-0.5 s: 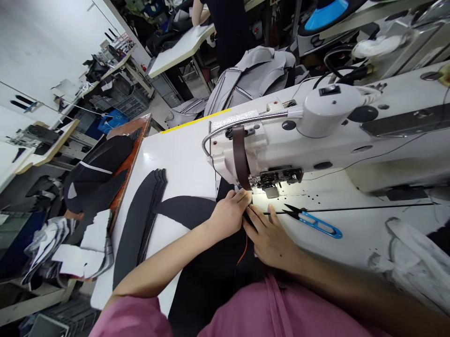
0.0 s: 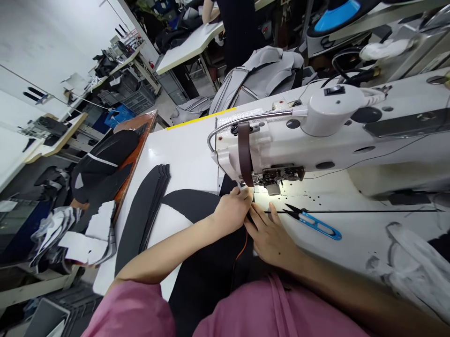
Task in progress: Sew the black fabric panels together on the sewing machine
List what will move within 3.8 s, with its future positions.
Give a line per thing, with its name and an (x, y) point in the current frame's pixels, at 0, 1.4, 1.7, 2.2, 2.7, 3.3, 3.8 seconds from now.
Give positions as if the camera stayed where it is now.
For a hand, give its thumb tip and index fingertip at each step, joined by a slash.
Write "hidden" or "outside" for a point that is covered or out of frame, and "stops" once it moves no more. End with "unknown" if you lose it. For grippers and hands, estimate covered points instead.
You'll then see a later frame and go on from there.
large black fabric panel with orange piping and gray backing: (214, 262) (218, 254) (221, 246) (221, 236) (223, 210) (221, 186) (218, 179)
curved black fabric strip: (202, 205) (213, 201) (215, 200) (211, 205) hidden hidden hidden
right hand: (253, 233)/(242, 214) (253, 226)/(244, 214) (249, 230)/(244, 220) (252, 225)/(247, 214) (257, 230)/(249, 228) (245, 246)/(247, 229) (244, 241)/(248, 212)

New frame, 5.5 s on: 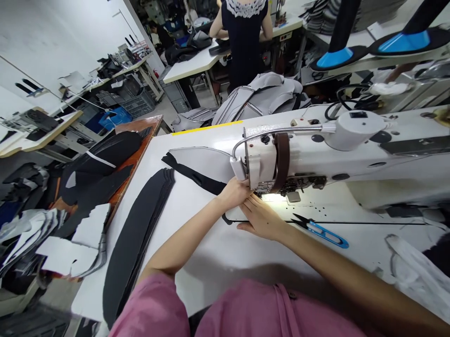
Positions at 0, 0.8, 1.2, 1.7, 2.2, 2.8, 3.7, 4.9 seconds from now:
large black fabric panel with orange piping and gray backing: (207, 174) (191, 183) (206, 207) (228, 202) (239, 193) (239, 189) (241, 196) (239, 191)
small black and white fabric piece: hidden (53, 250) (80, 239) (217, 208) (232, 195) (233, 194) (249, 203) (249, 199)
left hand: (250, 191)/(248, 194) (74, 250)/(73, 247) (65, 233)/(65, 219) (246, 207)/(236, 196) (248, 191)/(248, 190) (249, 194)/(248, 189) (251, 219)/(259, 214) (251, 209)/(259, 206)
right hand: (236, 226)/(235, 201) (185, 173)/(189, 165) (227, 203)/(209, 206) (256, 228)/(249, 228) (263, 213)/(258, 208) (255, 221)/(253, 207) (257, 241)/(250, 225) (253, 232)/(253, 213)

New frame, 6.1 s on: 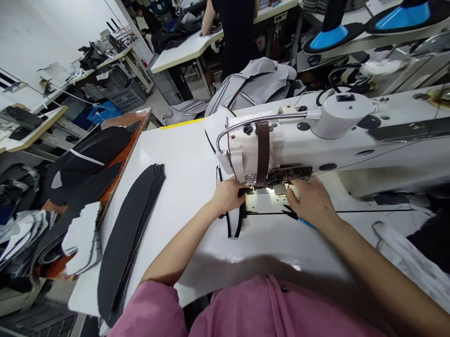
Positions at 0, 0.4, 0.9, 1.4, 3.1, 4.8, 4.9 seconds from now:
large black fabric panel with orange piping and gray backing: (229, 176) (226, 169) (207, 172) (206, 174) (235, 145) hidden hidden
large black fabric panel with orange piping and gray backing: hidden hidden hidden hidden hidden (178, 267) (188, 262)
left hand: (243, 194)/(248, 188) (239, 189)/(241, 188) (243, 202)/(247, 198) (246, 204)/(249, 198) (239, 198)/(248, 195) unknown
right hand: (292, 188)/(288, 183) (247, 205)/(239, 203) (265, 206)/(252, 207) (269, 203)/(256, 206) (291, 202)/(286, 206) (210, 237)/(197, 219) (222, 217)/(208, 205)

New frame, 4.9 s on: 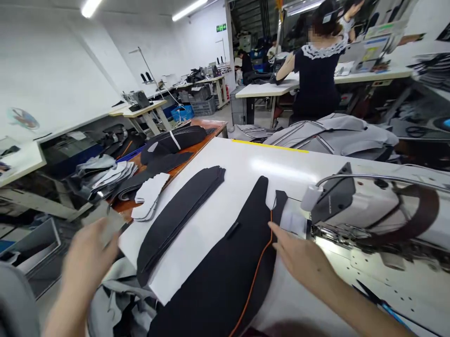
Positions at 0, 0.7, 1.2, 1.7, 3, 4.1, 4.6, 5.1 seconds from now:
large black fabric panel with orange piping and gray backing: (229, 270) (230, 264) (247, 285) (256, 288) (260, 293) (265, 285) (271, 278) (272, 263)
curved black fabric strip: (179, 215) (186, 196) (196, 194) (234, 221) (250, 222) (268, 229) (273, 228) hidden
right hand: (277, 246)/(265, 226) (279, 238)/(268, 221) (304, 277)/(285, 250) (301, 280)/(289, 253) (307, 288)/(295, 258) (310, 277)/(299, 259) (311, 279)/(303, 260) (310, 283)/(303, 267)

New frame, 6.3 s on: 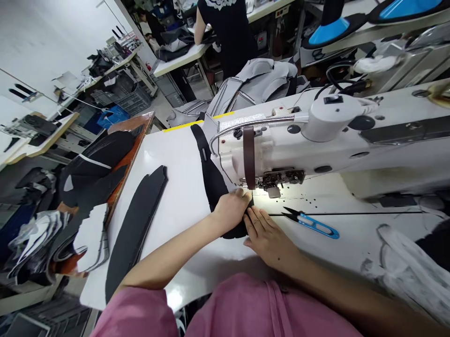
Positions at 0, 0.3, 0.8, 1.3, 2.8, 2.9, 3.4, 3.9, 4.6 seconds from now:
large black fabric panel with orange piping and gray backing: (220, 185) (218, 180) (215, 176) (200, 172) (139, 206) (172, 223) (205, 212) (216, 212) (227, 192)
small black and white fabric piece: hidden hidden hidden hidden hidden (96, 224) (70, 219) (67, 180) (226, 192)
left hand: (240, 205)/(247, 198) (239, 198)/(246, 197) (243, 189)/(242, 192) (238, 185)/(237, 188) unknown
right hand: (243, 239)/(245, 216) (245, 239)/(245, 217) (242, 244)/(232, 214) (227, 228)/(225, 199) (169, 194)/(158, 201) (193, 200)/(175, 207) (232, 223)/(223, 231) (238, 226)/(231, 229) (254, 208)/(246, 198)

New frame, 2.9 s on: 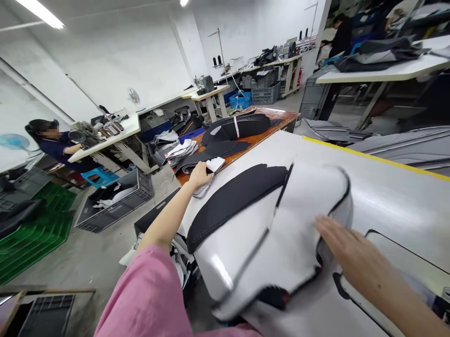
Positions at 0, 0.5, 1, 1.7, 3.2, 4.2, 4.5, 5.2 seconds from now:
large black fabric panel with orange piping and gray backing: (292, 239) (339, 269) (363, 291) (394, 283) (423, 314) (424, 292) (428, 284) (422, 272)
small black and white fabric piece: (212, 168) (212, 154) (266, 135) (385, 277) (388, 313) (398, 306) (399, 301) hidden
left hand: (208, 173)/(207, 169) (206, 150)/(206, 151) (269, 159)/(266, 162) (437, 307)/(437, 295) outside outside (436, 332)/outside (421, 320)/(442, 336)
right hand: (351, 250)/(315, 231) outside/(366, 331) outside outside outside outside outside outside

